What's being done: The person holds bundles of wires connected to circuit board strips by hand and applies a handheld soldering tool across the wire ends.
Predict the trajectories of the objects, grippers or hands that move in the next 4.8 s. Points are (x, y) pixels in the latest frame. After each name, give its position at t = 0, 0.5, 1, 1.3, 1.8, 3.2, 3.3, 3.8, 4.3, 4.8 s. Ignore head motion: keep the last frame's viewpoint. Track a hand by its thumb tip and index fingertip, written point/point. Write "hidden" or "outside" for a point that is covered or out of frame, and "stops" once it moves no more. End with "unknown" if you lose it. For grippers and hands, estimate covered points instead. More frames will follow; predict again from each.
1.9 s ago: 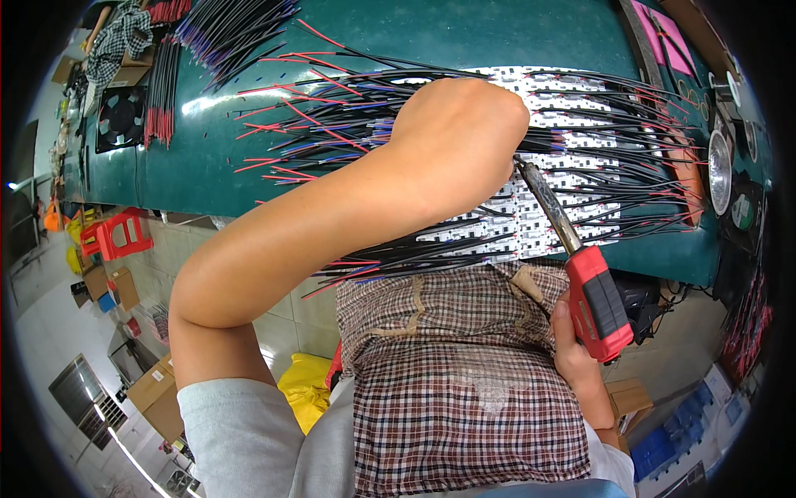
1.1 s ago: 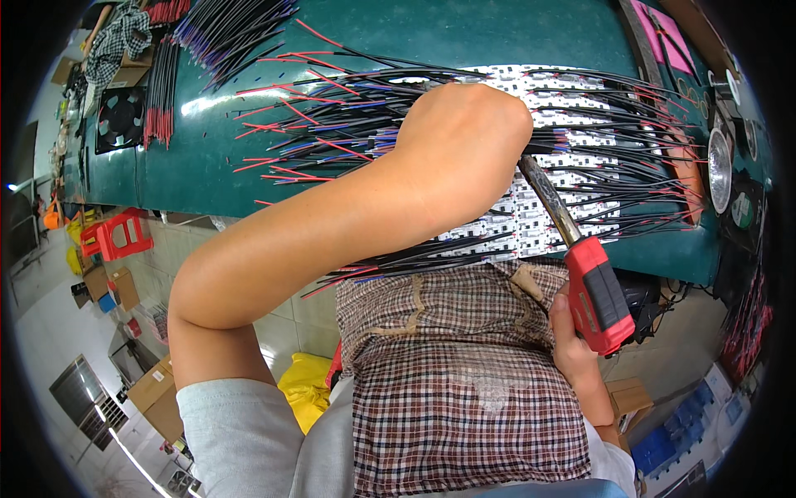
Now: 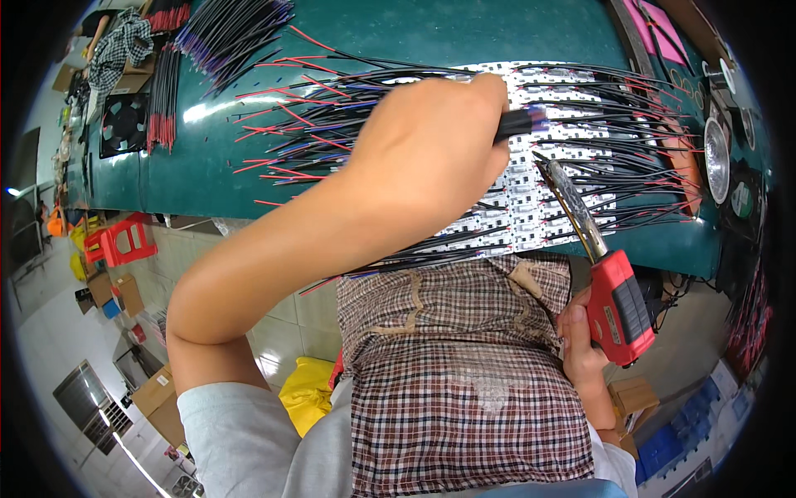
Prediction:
red and black soldering gun: (613, 284) (598, 285) (586, 278) (585, 279) (593, 284) (607, 286) (607, 283) (591, 273) (600, 284) (609, 286)
bundle of black wires with blue tips: (454, 133) (449, 160) (455, 164) (456, 166) (457, 159) (465, 136) stops
left hand: (500, 134)/(479, 118) (488, 165)/(468, 154) (490, 171)/(472, 159) (494, 175)/(474, 161) (491, 169)/(472, 157) (486, 156)/(476, 140) (495, 159)/(484, 142) (489, 153)/(476, 140) (493, 153)/(481, 140) (499, 158)/(483, 142)
right hand: (571, 305)/(573, 299) (559, 313)/(568, 289) (547, 308)/(554, 294) (547, 308)/(554, 294) (554, 313)/(559, 299) (568, 310)/(574, 294) (567, 309)/(573, 293) (557, 301)/(559, 297) (561, 309)/(561, 306) (568, 309)/(569, 311)

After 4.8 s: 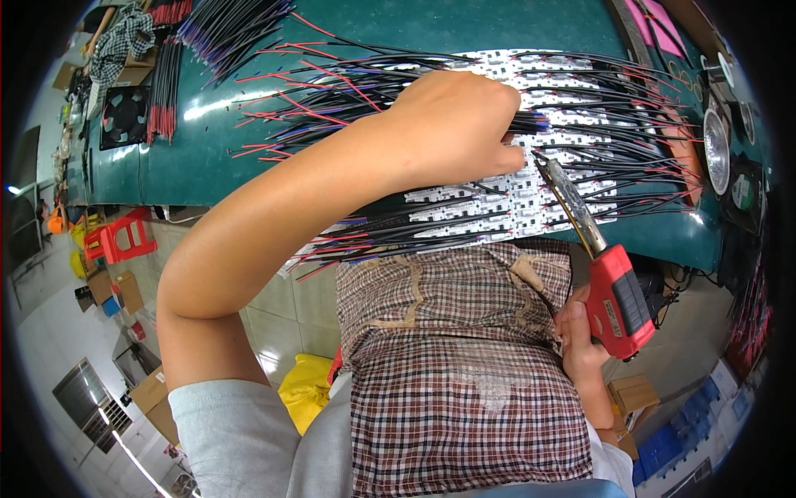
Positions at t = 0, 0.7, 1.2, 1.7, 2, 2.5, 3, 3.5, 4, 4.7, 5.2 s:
red and black soldering gun: (612, 278) (605, 287) (592, 278) (589, 278) (601, 286) (593, 278) (597, 283) (608, 287) (615, 300) (593, 292) (589, 289)
bundle of black wires with blue tips: (464, 124) (451, 170) (454, 168) (464, 164) (465, 161) (463, 155) (467, 161) (457, 158) (454, 181) (454, 194) (457, 194)
left hand: (499, 146)/(483, 130) (488, 178)/(484, 153) (492, 177)/(478, 161) (495, 177)/(480, 161) (492, 172)/(483, 162) (494, 172)/(479, 156) (495, 175)/(484, 159) (504, 174)/(489, 149) (500, 179)/(499, 155) (496, 198)/(482, 187) (494, 198)/(483, 188)
right hand: (570, 301)/(571, 303) (567, 313)/(573, 294) (557, 307)/(559, 298) (555, 308)/(561, 293) (561, 311)/(566, 292) (559, 307)/(563, 299) (559, 312)/(565, 293) (567, 311)/(573, 292) (576, 322)/(582, 300) (557, 318)/(563, 305) (555, 319)/(561, 300)

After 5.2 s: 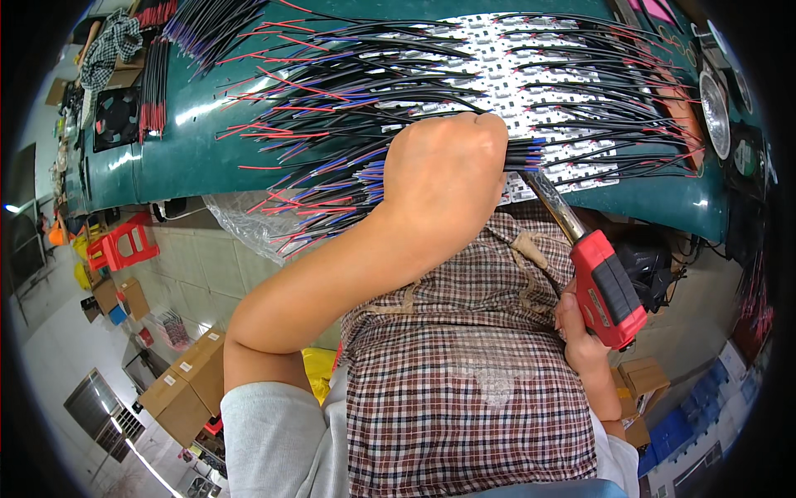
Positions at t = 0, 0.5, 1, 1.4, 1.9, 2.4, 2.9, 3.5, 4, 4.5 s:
red and black soldering gun: (596, 264) (599, 268) (600, 268) (600, 264) (601, 266) (611, 273) (599, 264) (614, 271) (621, 275) (615, 283)
bundle of black wires with blue tips: (450, 166) (444, 148) (443, 137) (443, 136) (445, 140) (450, 149) (453, 157) (453, 151) (435, 130) (449, 173)
left hand: (489, 169)/(477, 158) (493, 152)/(470, 141) (496, 149)/(470, 135) (496, 149)/(470, 136) (496, 149)/(472, 137) (493, 153)/(474, 144) (491, 162)/(475, 154) (493, 155)/(477, 146) (491, 122)/(478, 99) (498, 171)/(481, 156)
right hand: (562, 297)/(567, 277) (567, 300)/(569, 289) (568, 297)/(573, 285) (566, 295)/(571, 281) (567, 298)/(569, 287) (569, 302)/(574, 285) (565, 294)/(569, 286) (575, 295)/(573, 295) (580, 298)/(581, 295) (574, 312)/(577, 299)

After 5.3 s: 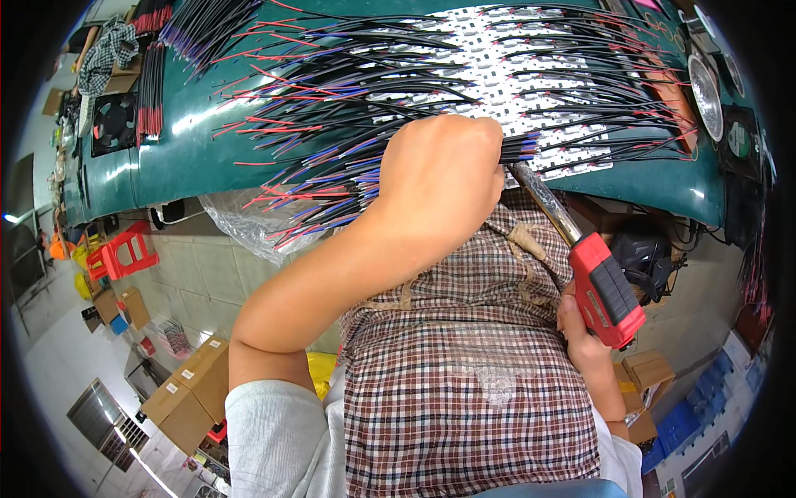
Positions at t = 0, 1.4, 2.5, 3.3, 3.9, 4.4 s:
red and black soldering gun: (595, 265) (609, 274) (603, 287) (597, 281) (600, 281) (604, 285)
bundle of black wires with blue tips: (448, 163) (451, 156) (446, 185) (455, 190) (450, 177) (455, 181)
left hand: (490, 163)/(468, 160) (489, 157)/(471, 153) (489, 191)/(474, 177) stops
right hand: (556, 303)/(560, 283) (567, 308)/(568, 296) (563, 322)/(568, 301) (559, 317)/(565, 296) (564, 315)/(569, 300) (563, 320)/(568, 303)

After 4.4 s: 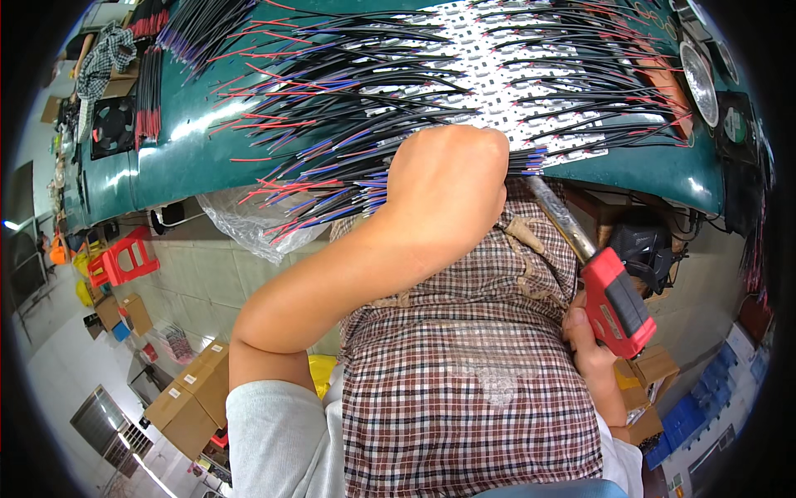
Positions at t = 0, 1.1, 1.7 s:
red and black soldering gun: (606, 278) (681, 269) (694, 270)
bundle of black wires with blue tips: (453, 176) (480, 214) (470, 204)
left hand: (490, 181)/(475, 172) (513, 203)/(533, 157) (504, 208)/(517, 140)
right hand: (566, 315)/(570, 297) (641, 286)/(649, 259) (653, 280)/(660, 263)

